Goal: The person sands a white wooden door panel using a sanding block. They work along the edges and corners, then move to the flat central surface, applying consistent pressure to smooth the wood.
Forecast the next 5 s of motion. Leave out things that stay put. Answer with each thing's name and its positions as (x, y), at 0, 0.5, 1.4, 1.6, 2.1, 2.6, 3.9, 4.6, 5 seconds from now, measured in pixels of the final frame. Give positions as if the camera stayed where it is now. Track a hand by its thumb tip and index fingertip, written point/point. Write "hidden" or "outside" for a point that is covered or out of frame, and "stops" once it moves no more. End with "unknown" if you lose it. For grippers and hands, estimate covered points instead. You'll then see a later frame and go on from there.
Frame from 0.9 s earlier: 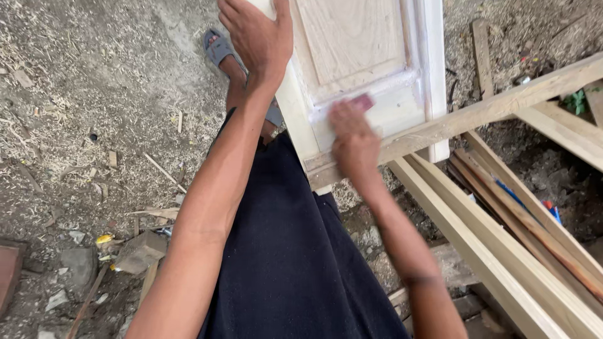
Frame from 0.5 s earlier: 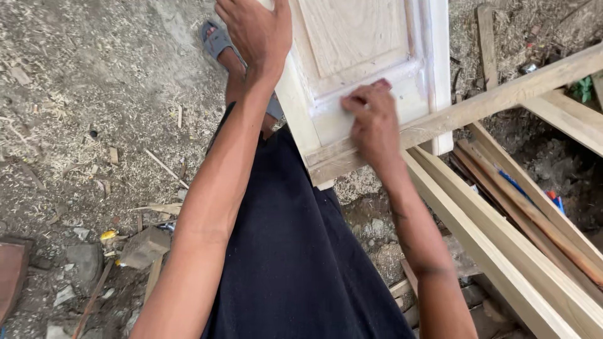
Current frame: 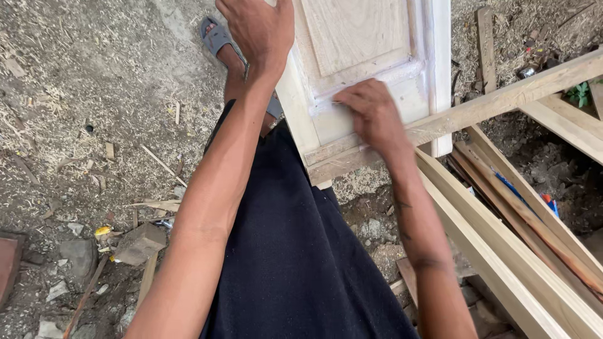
small reddish sanding block: (345, 98) (321, 102) (339, 88) (331, 96) (335, 91) (322, 97) (328, 91) (329, 89) (338, 86)
right hand: (345, 105)/(333, 101) (337, 112)/(317, 102) (329, 98)/(330, 86) (322, 104)/(324, 95) (326, 100)/(329, 91) (318, 103)/(321, 97) (325, 97)/(328, 88) (321, 99)/(324, 88) (328, 93)/(330, 83)

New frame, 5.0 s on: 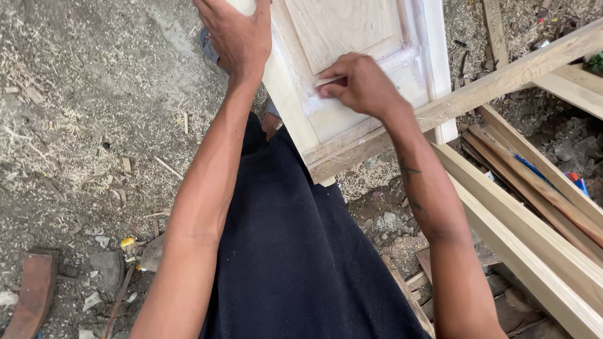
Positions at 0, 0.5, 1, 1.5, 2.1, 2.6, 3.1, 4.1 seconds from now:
small reddish sanding block: (329, 84) (342, 80) (321, 101) (328, 99) (324, 101) (321, 103) (318, 105) (319, 96)
left hand: outside outside outside outside (307, 87)/(306, 80) (310, 103)/(311, 95) (302, 119)/(302, 104) (355, 149)/(302, 88)
right hand: (319, 92)/(320, 82) (332, 84)/(343, 75) (311, 93)/(326, 88) (321, 96)/(329, 95) (317, 105)/(328, 93) (310, 125)/(322, 97) (306, 125)/(315, 96) (313, 127)/(316, 93)

